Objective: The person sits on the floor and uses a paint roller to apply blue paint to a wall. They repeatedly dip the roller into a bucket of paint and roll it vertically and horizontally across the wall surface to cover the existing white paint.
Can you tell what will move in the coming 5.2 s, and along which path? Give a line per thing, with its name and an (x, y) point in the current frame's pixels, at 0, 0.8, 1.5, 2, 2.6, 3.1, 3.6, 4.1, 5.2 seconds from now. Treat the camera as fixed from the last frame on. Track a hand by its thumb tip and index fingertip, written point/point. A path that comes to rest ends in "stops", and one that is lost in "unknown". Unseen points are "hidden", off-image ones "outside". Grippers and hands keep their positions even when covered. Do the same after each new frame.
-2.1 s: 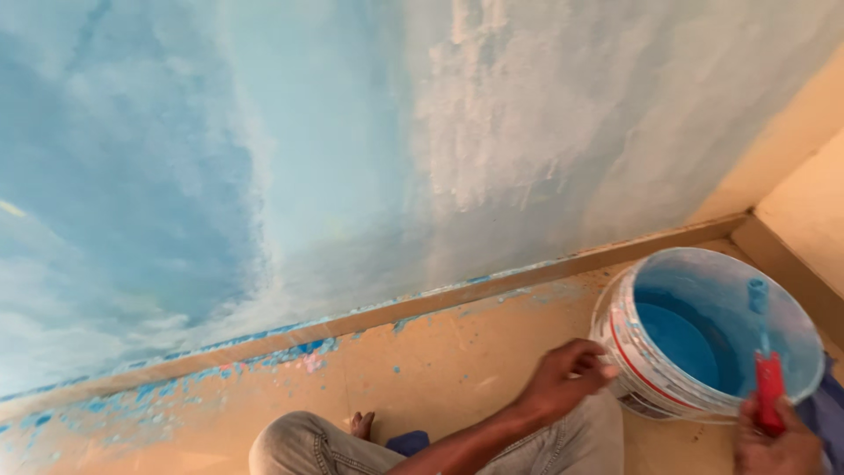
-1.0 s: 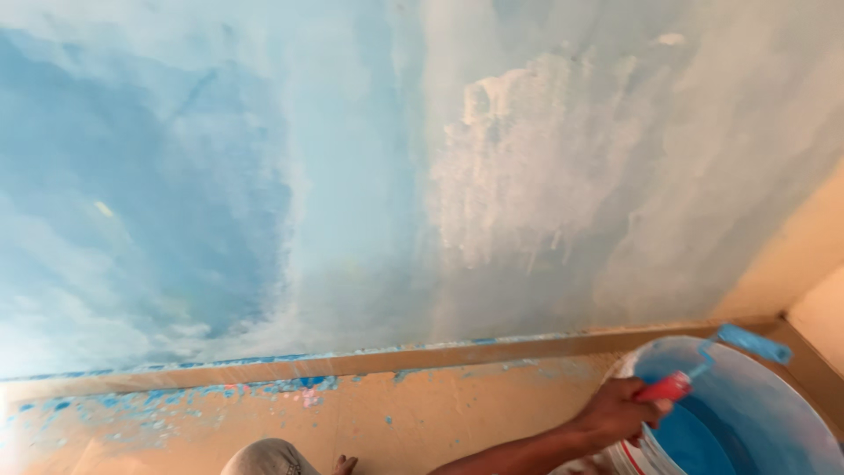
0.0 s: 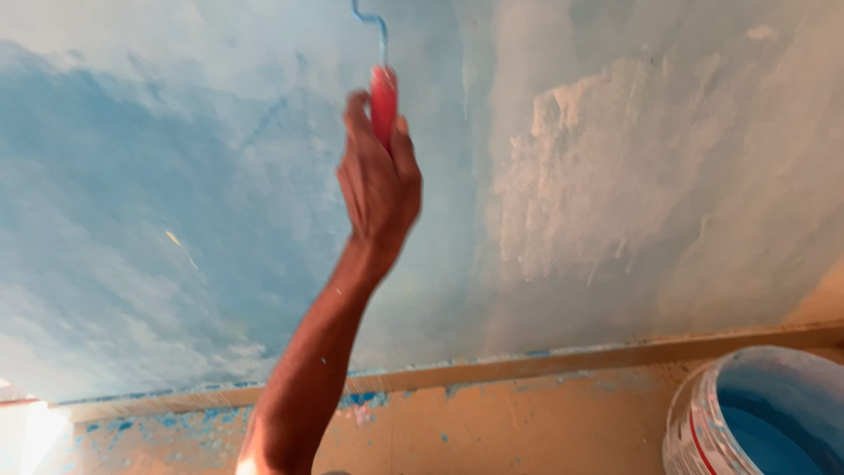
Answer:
small paint roller with red handle: (384, 55) (418, 238) (398, 169) (413, 175) (439, 298) (454, 63) (461, 236) (466, 289) (483, 295)
left hand: (396, 124)/(367, 93) (428, 288)/(404, 265) (413, 223)/(382, 198) (423, 234)/(396, 204) (449, 346)/(424, 316) (481, 146)/(438, 102) (474, 288)/(446, 259) (475, 337)/(454, 307) (491, 340)/(469, 310)

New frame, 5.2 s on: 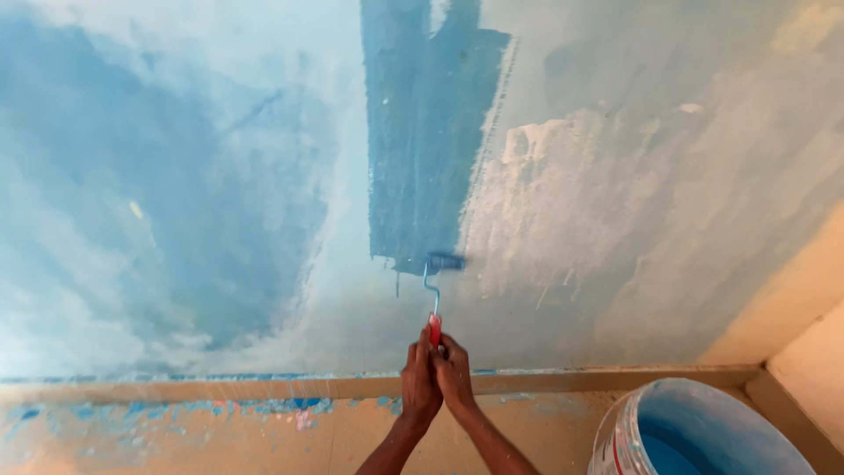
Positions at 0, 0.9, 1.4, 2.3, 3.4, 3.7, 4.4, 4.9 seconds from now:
small paint roller with red handle: (437, 305) (507, 118) (459, 302) (537, 88) (514, 213) (563, 91) (390, 32) (367, 39)
left hand: (439, 349)/(422, 318) (506, 194)/(495, 150) (463, 349)/(449, 317) (538, 169)/(524, 122) (520, 271)/(509, 238) (559, 172)/(552, 127) (324, 46)/(353, 39) (305, 57)/(342, 33)
right hand: (431, 343)/(424, 334) (501, 182)/(492, 181) (455, 342)/(449, 330) (530, 155)/(517, 159) (509, 263)/(502, 251) (553, 159)/(540, 160) (323, 21)/(309, 13) (300, 40)/(285, 35)

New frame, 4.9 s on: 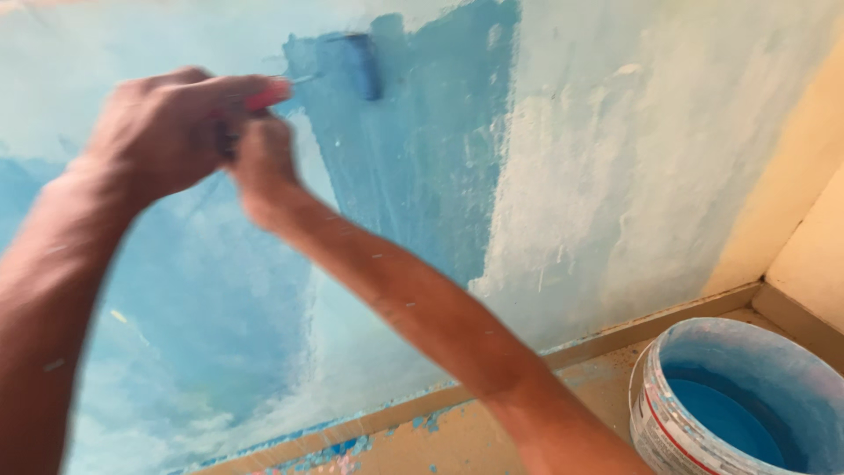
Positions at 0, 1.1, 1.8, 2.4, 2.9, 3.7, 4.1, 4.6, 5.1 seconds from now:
small paint roller with red handle: (301, 82) (232, 114) (403, 75) (325, 286) (312, 174) (358, 327) (266, 159) (344, 349) (314, 289)
left hand: (244, 118)/(274, 85) (166, 158)/(205, 116) (361, 126)/(380, 87) (330, 334)/(315, 311) (347, 236)/(308, 213) (386, 368)/(352, 351) (301, 226)/(261, 202) (365, 385)/(336, 366) (337, 334)/(306, 315)
right hand: (234, 99)/(217, 98) (159, 136)/(136, 149) (355, 118)/(341, 124) (326, 330)/(324, 329) (330, 234)/(330, 238) (370, 370)/(366, 360) (288, 228)/(287, 234) (355, 387)/(349, 377) (324, 336)/(318, 325)

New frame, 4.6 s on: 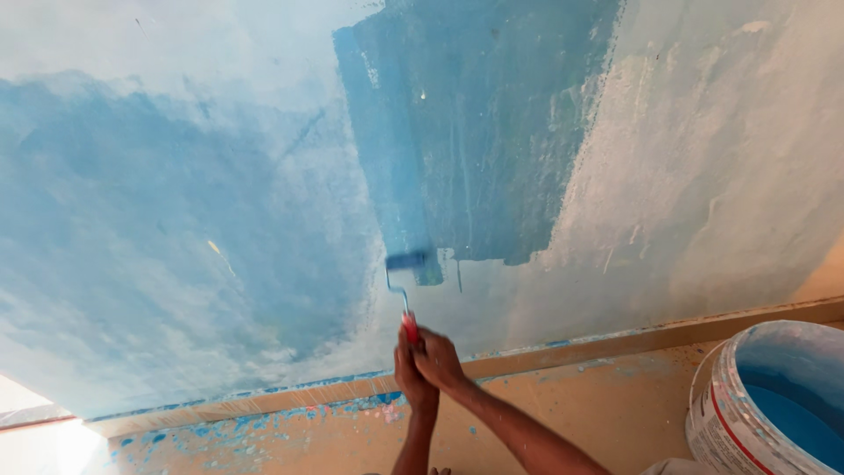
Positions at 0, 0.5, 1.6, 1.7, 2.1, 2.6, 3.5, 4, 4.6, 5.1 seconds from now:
small paint roller with red handle: (405, 303) (384, 243) (387, 304) (375, 262) (350, 73) (369, 102) (272, 138) (338, 207) (290, 59) (235, 170)
left hand: (422, 339)/(397, 318) (402, 288)/(376, 266) (401, 342)/(377, 321) (388, 303)/(366, 283) (378, 146)/(344, 115) (390, 166)/(361, 135) (243, 203)/(253, 155) (342, 257)/(326, 231) (270, 129)/(269, 82) (208, 228)/(211, 183)
right hand: (413, 340)/(407, 331) (391, 288)/(385, 278) (390, 343)/(387, 339) (379, 305)/(374, 300) (371, 149)/(362, 154) (384, 167)/(378, 172) (249, 191)/(243, 197) (342, 252)/(342, 260) (277, 125)/(266, 133) (214, 216)/(211, 223)

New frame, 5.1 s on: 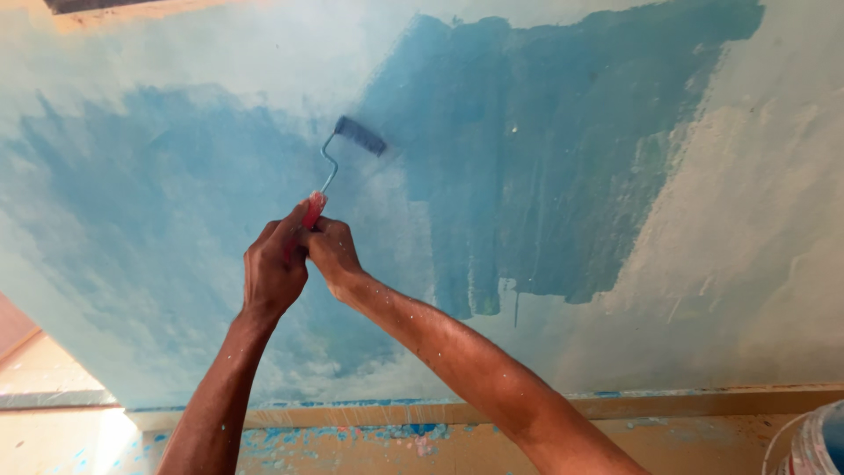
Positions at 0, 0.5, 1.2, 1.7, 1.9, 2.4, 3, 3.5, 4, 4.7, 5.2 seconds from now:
small paint roller with red handle: (326, 185) (366, 91) (416, 54) (466, 25) (391, 55) (490, 20) (494, 39) outside (589, 24) (636, 4) (474, 49)
left hand: (296, 235)/(308, 194) (324, 156)/(342, 109) (354, 89)/(400, 56) (403, 48)/(452, 22) (334, 83)/(381, 55) (436, 34)/(478, 17) (448, 63)/(494, 36) (605, 29)/(637, 1) (554, 44)/(594, 18) (586, 40)/outside (421, 82)/(467, 45)
right hand: (298, 226)/(293, 232) (332, 148)/(319, 152) (352, 86)/(340, 92) (390, 45)/(383, 53) (323, 77)/(314, 86) (413, 37)/(406, 42) (424, 55)/(412, 63) (569, 22)/(553, 33) (509, 43)/(494, 55) (565, 20)/(545, 34) (412, 69)/(400, 82)

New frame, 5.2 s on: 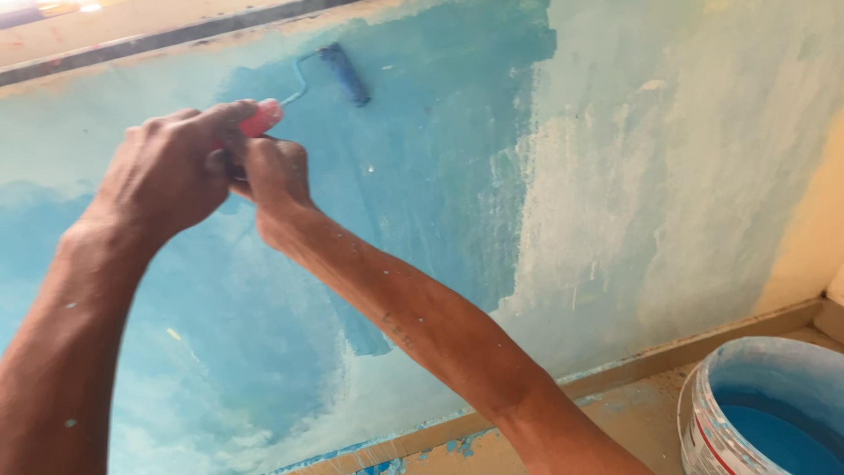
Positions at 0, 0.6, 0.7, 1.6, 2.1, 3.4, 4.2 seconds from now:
small paint roller with red handle: (290, 100) (267, 75) (206, 90) (98, 165) (281, 312) (345, 375) (392, 424)
left hand: (231, 145)/(270, 102) (204, 114)/(235, 80) (139, 133)/(168, 97) (66, 215)/(69, 179) (299, 360)/(272, 342) (364, 415)/(337, 395) (412, 452)/(383, 436)
right hand: (234, 128)/(227, 142) (219, 101)/(204, 103) (149, 111)/(135, 118) (75, 210)/(56, 220) (300, 357)/(304, 361) (355, 416)/(356, 415) (405, 462)/(407, 460)

